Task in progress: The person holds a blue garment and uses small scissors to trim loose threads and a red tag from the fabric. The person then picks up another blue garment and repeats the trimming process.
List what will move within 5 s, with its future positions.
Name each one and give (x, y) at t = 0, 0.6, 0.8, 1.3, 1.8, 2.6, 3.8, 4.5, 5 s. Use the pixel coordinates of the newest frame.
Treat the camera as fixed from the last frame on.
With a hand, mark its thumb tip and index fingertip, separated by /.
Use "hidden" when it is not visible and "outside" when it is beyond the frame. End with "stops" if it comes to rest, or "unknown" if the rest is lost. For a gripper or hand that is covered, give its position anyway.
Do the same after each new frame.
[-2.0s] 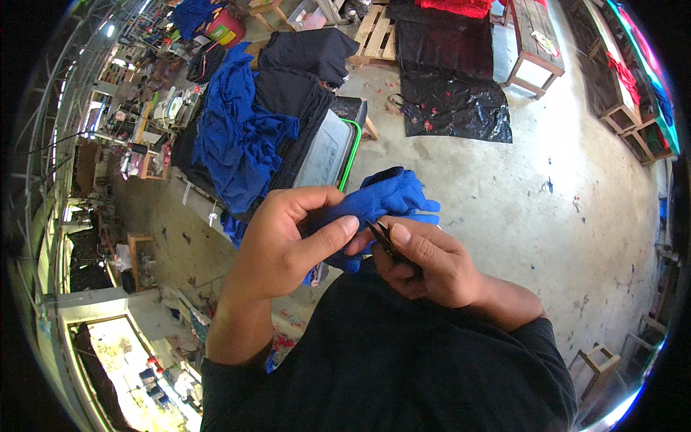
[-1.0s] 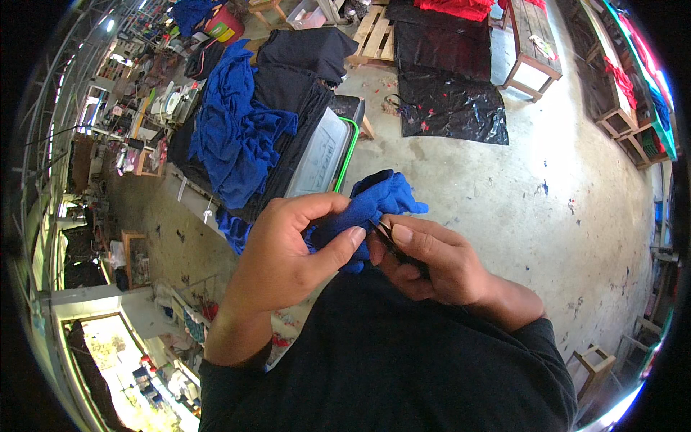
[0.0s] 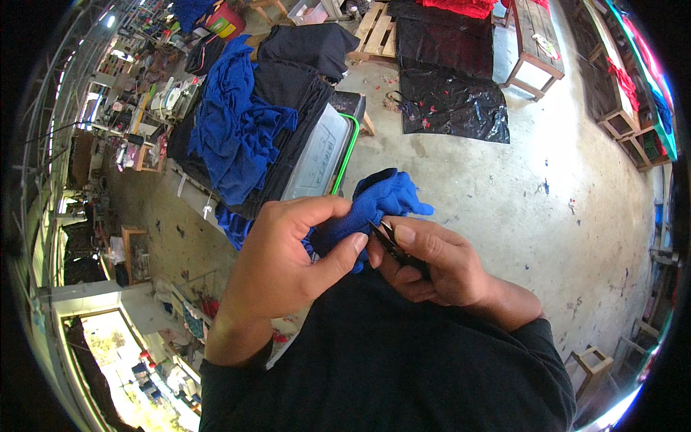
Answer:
blue T-shirt with red tag: (376, 205) (372, 205) (372, 205) (367, 220) (353, 246) (346, 238) (367, 229) (359, 237) (365, 224)
small black thread snips: (393, 245) (390, 245) (386, 244) (417, 200) (383, 209) (422, 228) (452, 177) (410, 238) (400, 258)
left hand: (357, 238)/(357, 229) (360, 243)/(355, 229) (354, 242)/(349, 224) (353, 250)/(344, 229) (319, 254)/(327, 231) (317, 253)/(331, 240) (352, 239)/(358, 232) (357, 272)/(359, 264) (357, 259)/(357, 240)
right hand: (405, 220)/(377, 263) (401, 222)/(367, 260) (396, 218)/(374, 261) (401, 208)/(385, 186) (371, 233)/(356, 235) (388, 238)/(386, 231) (430, 185)/(427, 181) (383, 256)/(381, 265) (394, 263)/(388, 249)

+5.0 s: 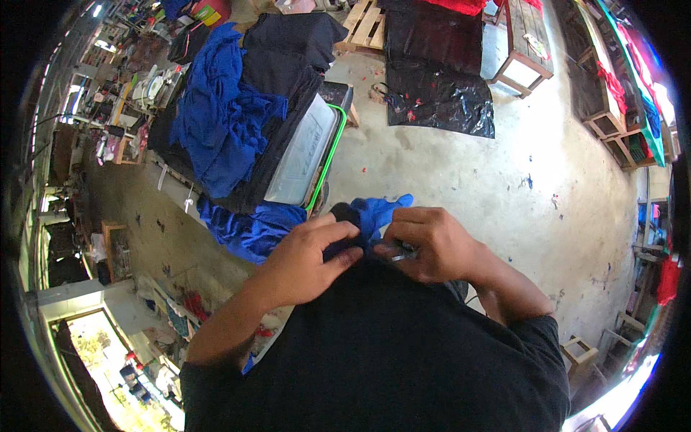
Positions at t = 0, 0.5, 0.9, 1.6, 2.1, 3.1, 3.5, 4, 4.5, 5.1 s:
blue T-shirt with red tag: (367, 219) (372, 221) (374, 233) (366, 244) (367, 242) (370, 238) (358, 232) (356, 235) (359, 236) (362, 237)
small black thread snips: (404, 254) (409, 263) (421, 271) (418, 280) (434, 275) (459, 253) (431, 253) (395, 276) (407, 272) (494, 175)
left hand: (360, 255)/(358, 235) (358, 250)/(335, 242) (366, 289)/(362, 281) (366, 298)/(359, 290) (358, 295)/(354, 290) (349, 294)/(344, 287) (357, 277)/(349, 265) (357, 288)/(358, 280) (349, 288)/(349, 283) (336, 269)/(340, 262)
right hand: (397, 258)/(392, 244) (399, 269)/(396, 250) (403, 284)/(409, 273) (410, 297)/(413, 283) (422, 288)/(424, 276) (439, 268)/(447, 261) (398, 284)/(390, 279) (367, 284)/(360, 284) (377, 277)/(368, 280) (478, 177)/(471, 184)

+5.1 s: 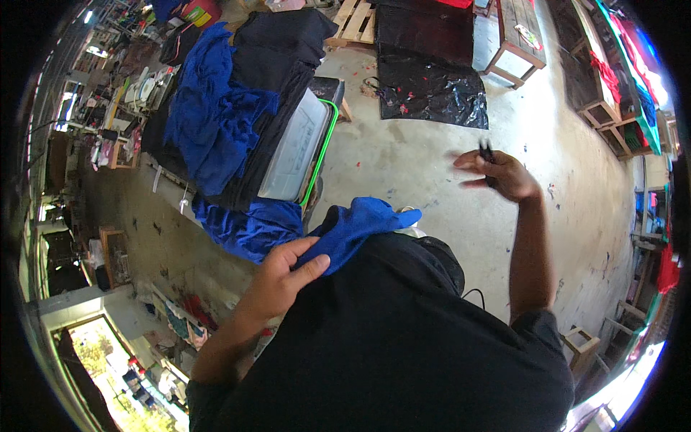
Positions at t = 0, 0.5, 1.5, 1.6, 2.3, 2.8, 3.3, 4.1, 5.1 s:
blue T-shirt with red tag: (354, 227) (365, 224) (367, 228) (367, 228) (368, 233) (370, 238) (362, 232) (364, 225) (350, 226)
small black thread snips: (488, 162) (456, 178) (394, 259) (394, 260) (434, 239) (446, 222) (416, 239) (411, 269) (405, 240)
left hand: (329, 260)/(333, 253) (339, 273)/(345, 254) (339, 287)/(359, 262) (339, 287)/(359, 263) (340, 292)/(358, 263) (354, 291)/(366, 262) (365, 278)/(357, 266) (363, 283)/(357, 278) (328, 263)/(332, 248)
right hand: (472, 164)/(465, 171) (441, 180)/(442, 176) (386, 271)/(382, 273) (386, 271)/(381, 273) (404, 248)/(403, 236) (418, 231)/(415, 224) (414, 237)/(409, 228) (384, 283)/(407, 277) (375, 262)/(372, 243)

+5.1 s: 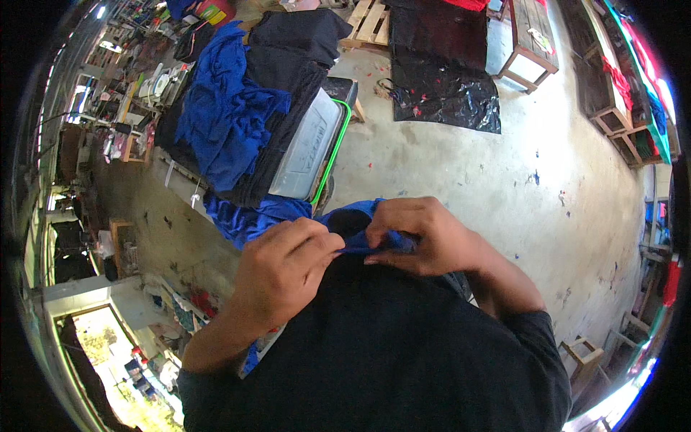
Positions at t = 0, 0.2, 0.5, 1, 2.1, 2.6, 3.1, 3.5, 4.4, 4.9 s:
blue T-shirt with red tag: (354, 225) (357, 227) (352, 228) (346, 226) (358, 218) (363, 207) (364, 224) (361, 223) (352, 214) (359, 221)
small black thread snips: (408, 240) (421, 261) (412, 254) (420, 262) (414, 241) (409, 237) (430, 205) (417, 259) (406, 230) (418, 222)
left hand: (332, 260)/(336, 245) (327, 264)/(339, 255) (320, 274)/(335, 282) (322, 251)/(332, 245) (340, 248)/(340, 246) (351, 248)/(352, 252) (342, 247)/(347, 246) (337, 265)/(346, 257) (348, 241)/(341, 229) (338, 252)/(332, 249)
right hand: (378, 260)/(375, 241) (379, 252)/(390, 242) (377, 261)/(382, 235) (368, 254)/(368, 232) (368, 258)/(374, 234) (378, 245)/(387, 239) (404, 216)/(391, 194) (381, 249)/(381, 228) (379, 233)/(372, 221) (383, 233)/(380, 242)

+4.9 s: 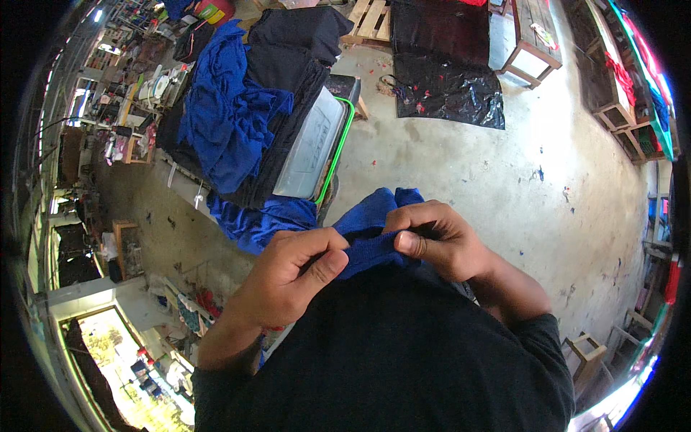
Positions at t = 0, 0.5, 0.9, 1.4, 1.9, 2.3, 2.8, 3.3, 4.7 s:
blue T-shirt with red tag: (369, 229) (361, 237) (372, 223) (368, 229) (371, 238) (374, 231) (369, 230) (327, 218) (368, 248)
small black thread snips: (430, 230) (428, 220) (437, 262) (417, 274) (450, 225) (477, 192) (435, 221) (391, 250) (439, 269)
left hand: (349, 261)/(342, 257) (356, 262)/(358, 247) (359, 265)/(367, 246) (362, 275)/(370, 258) (347, 258)/(362, 255) (349, 247)/(361, 249) (342, 266)/(356, 252) (288, 245)/(289, 250) (352, 307)/(347, 291)
right hand: (394, 241)/(391, 250) (389, 233)/(386, 226) (391, 249)/(395, 240) (397, 256)/(390, 241) (422, 228)/(427, 227) (463, 188)/(461, 182) (510, 172)/(493, 156) (362, 250)/(357, 222) (429, 291)/(421, 282)

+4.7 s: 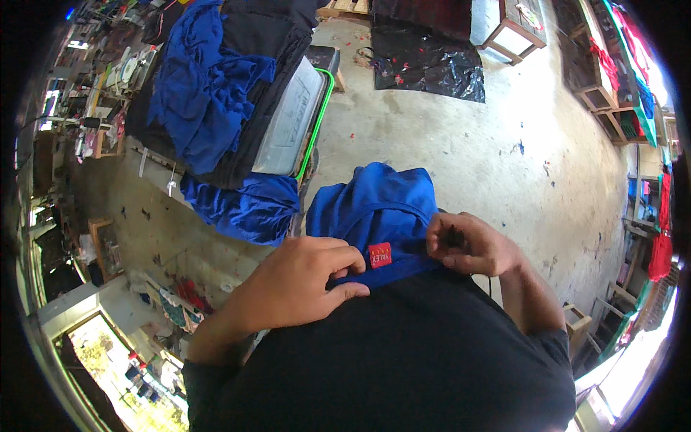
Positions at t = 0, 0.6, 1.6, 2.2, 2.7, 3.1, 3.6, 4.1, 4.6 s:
blue T-shirt with red tag: (376, 221) (364, 215) (365, 231) (345, 221) (354, 225) (364, 213) (377, 194) (344, 179) (314, 216)
small black thread snips: (452, 239) (380, 243) (367, 279) (373, 248) (416, 222) (439, 222) (439, 200) (405, 158) (372, 205)
left hand: (364, 289)/(356, 271) (339, 255)/(339, 260) (330, 225)/(332, 237) (94, 282)/(92, 272) (335, 278)/(342, 256) (350, 259)/(333, 245) (375, 235)/(359, 225) (340, 193)/(337, 198) (289, 232)/(298, 216)
right hand: (444, 264)/(434, 255) (384, 234)/(371, 263) (366, 288)/(365, 291) (362, 235)/(364, 258) (389, 241)/(385, 234) (423, 228)/(424, 214) (412, 248)/(412, 205) (372, 194)/(373, 186) (338, 227)/(322, 209)

